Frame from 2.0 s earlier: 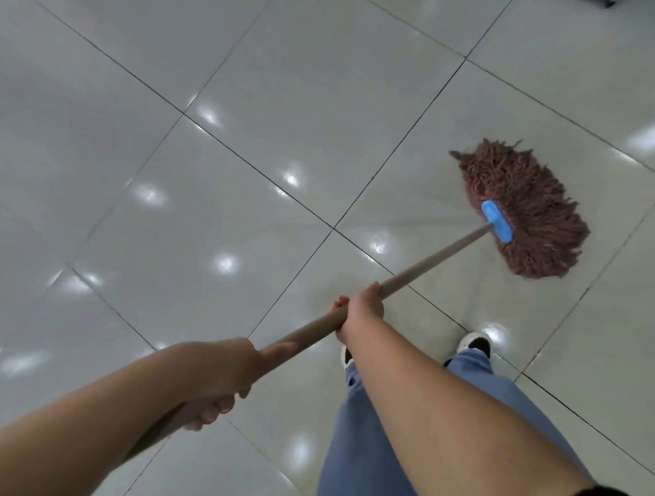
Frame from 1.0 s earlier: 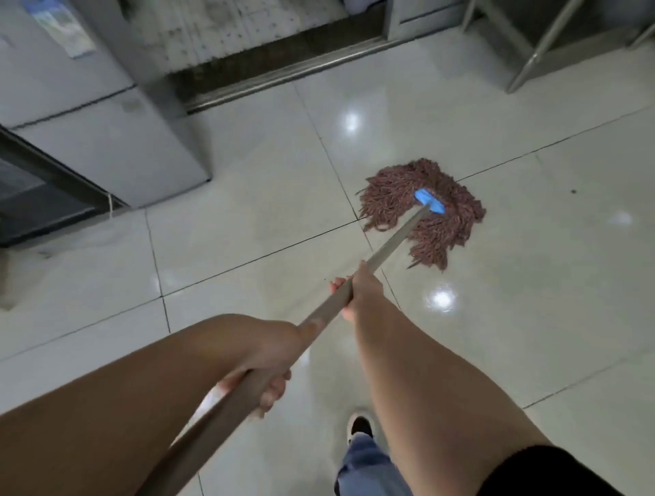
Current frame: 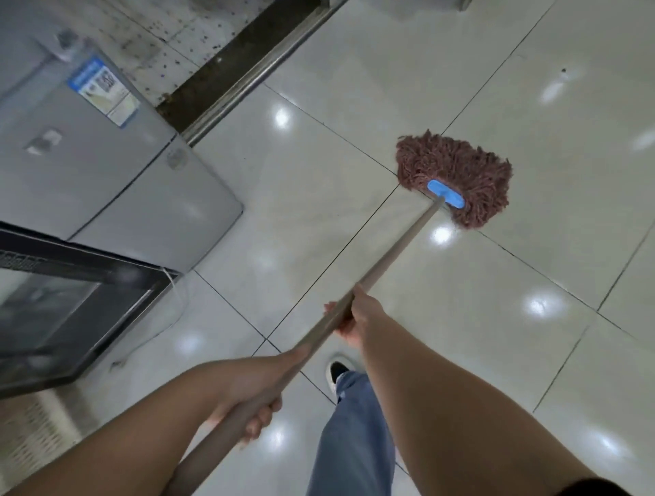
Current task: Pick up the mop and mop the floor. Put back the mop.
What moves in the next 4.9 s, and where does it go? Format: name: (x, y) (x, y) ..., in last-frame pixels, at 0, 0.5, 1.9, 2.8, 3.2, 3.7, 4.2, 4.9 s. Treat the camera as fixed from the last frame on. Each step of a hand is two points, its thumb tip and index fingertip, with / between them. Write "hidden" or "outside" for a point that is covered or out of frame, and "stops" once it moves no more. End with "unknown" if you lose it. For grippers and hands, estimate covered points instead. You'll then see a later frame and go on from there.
string mop with maroon head and blue grip: (370, 278) (412, 406) hidden outside outside hidden hidden hidden
left hand: (311, 344)/(266, 403) (347, 458)/(375, 492) unknown
right hand: (349, 284)/(338, 300) (428, 402)/(374, 388) unknown

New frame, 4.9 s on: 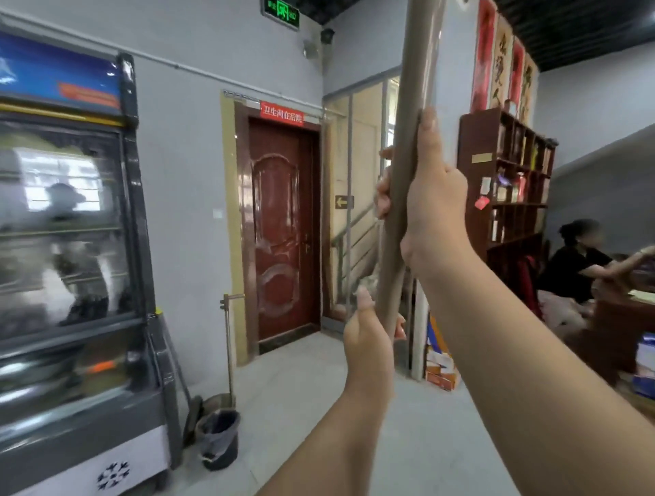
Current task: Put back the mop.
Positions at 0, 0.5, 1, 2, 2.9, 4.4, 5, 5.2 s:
string mop with maroon head and blue grip: (389, 297) (314, 261) (308, 241) (266, 237) (178, 254) (120, 322) (136, 330) (137, 338)
left hand: (362, 289)/(399, 316) (297, 248)/(316, 263) (308, 228)/(321, 235) (276, 227)/(285, 230) (211, 235)/(219, 236) (164, 270)/(172, 267) (163, 282)/(171, 281) (168, 284)/(167, 288)
right hand: (419, 110)/(378, 159) (327, 181)/(311, 196) (330, 184)/(321, 194) (287, 198)/(285, 205) (224, 204)/(222, 209) (168, 238)/(170, 243) (164, 259)/(166, 262) (160, 274)/(160, 278)

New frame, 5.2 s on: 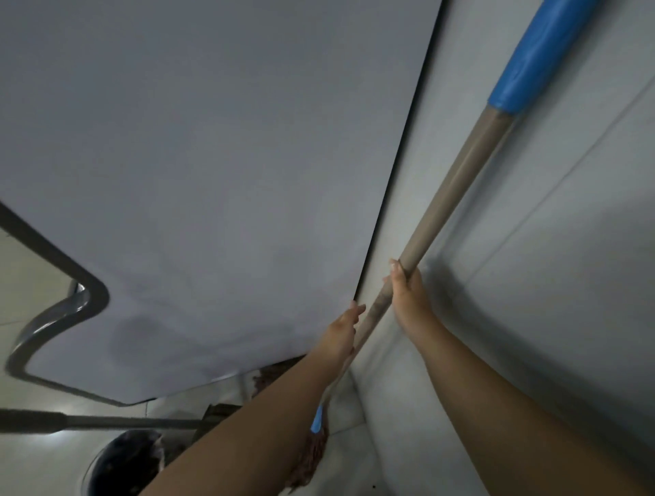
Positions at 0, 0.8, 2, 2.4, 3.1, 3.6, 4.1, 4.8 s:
string mop with maroon head and blue grip: (387, 295) (390, 271) (302, 351) stops
grey broom with yellow loop on handle: (102, 422) (102, 422) (102, 422) (102, 422) (102, 422) (102, 422) outside outside
left hand: (353, 299)/(367, 303) (358, 270)/(377, 280) outside unknown
right hand: (388, 259)/(385, 265) (407, 253)/(409, 261) outside outside outside outside outside outside

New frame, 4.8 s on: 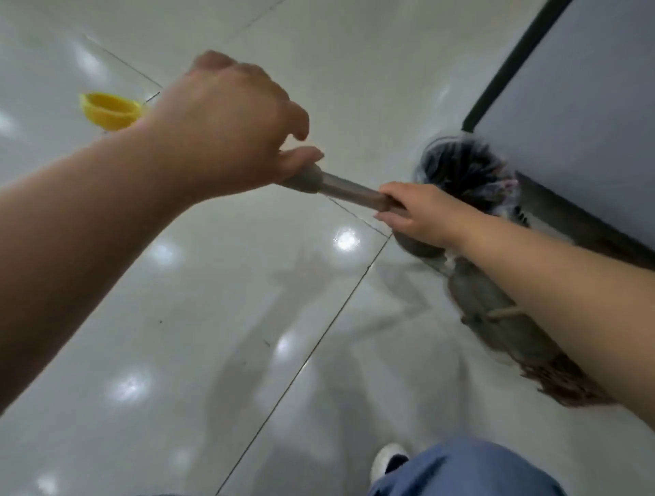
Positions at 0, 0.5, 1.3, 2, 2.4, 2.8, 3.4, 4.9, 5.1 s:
grey broom with yellow loop on handle: (379, 201) (619, 12) hidden hidden outside outside hidden outside outside
right hand: (373, 214)/(374, 208) outside unknown

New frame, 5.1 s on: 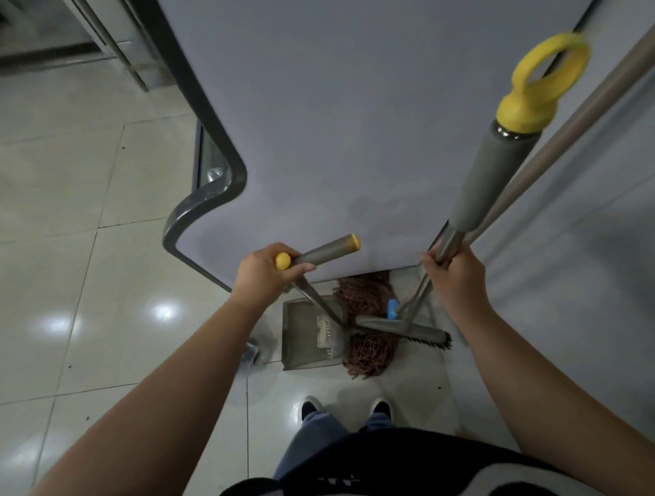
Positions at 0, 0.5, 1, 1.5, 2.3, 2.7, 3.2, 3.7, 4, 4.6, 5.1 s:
grey broom with yellow loop on handle: (432, 274) (418, 273) (413, 292) (407, 319) (360, 413) (262, 419) (177, 386) (230, 336) (255, 311) (286, 295) (296, 287)
grey long-handled dustpan with yellow caps: (319, 302) (309, 300) (317, 293) (313, 286) (312, 303) (241, 295) stops
left hand: (314, 265)/(300, 258) (309, 276)/(295, 267) (327, 255)/(311, 251) (318, 247)/(303, 246) (296, 297)/(275, 249) (213, 443)/(225, 409) (173, 410)/(189, 367) (243, 337)/(242, 333) (265, 320)/(268, 307) (281, 309)/(293, 296) (288, 298)/(300, 285)
right hand: (424, 250)/(433, 249) (414, 245)/(423, 246) (401, 265)/(413, 263) (395, 296)/(409, 295) (346, 378)/(357, 388) (241, 395)/(255, 400) (146, 358)/(168, 369) (188, 316)/(217, 313) (226, 293)/(233, 296) (277, 273)/(280, 269) (285, 270)/(304, 265)

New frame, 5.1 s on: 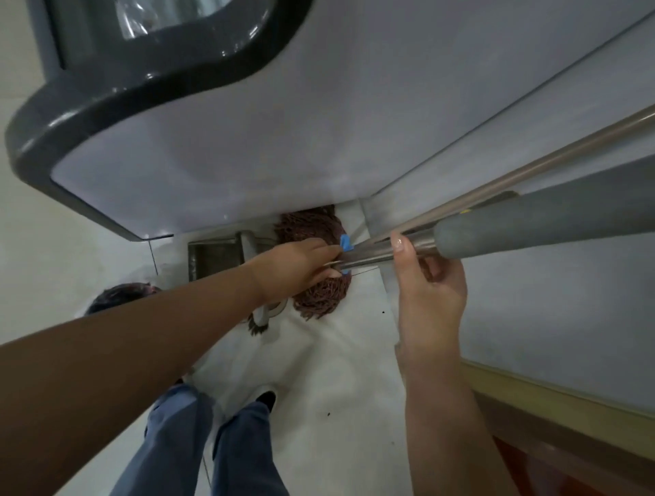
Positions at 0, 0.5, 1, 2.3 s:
grey broom with yellow loop on handle: (370, 255) (368, 254) (367, 253) (366, 211)
grey long-handled dustpan with yellow caps: (220, 256) (220, 256) (220, 256) (264, 305)
left hand: (337, 267)/(340, 244) (339, 269)/(339, 254) (344, 266)/(339, 253) (349, 229)/(352, 205)
right hand: (390, 235)/(411, 224) (391, 234)/(417, 217) (384, 236)/(423, 227) (364, 194)/(402, 178)

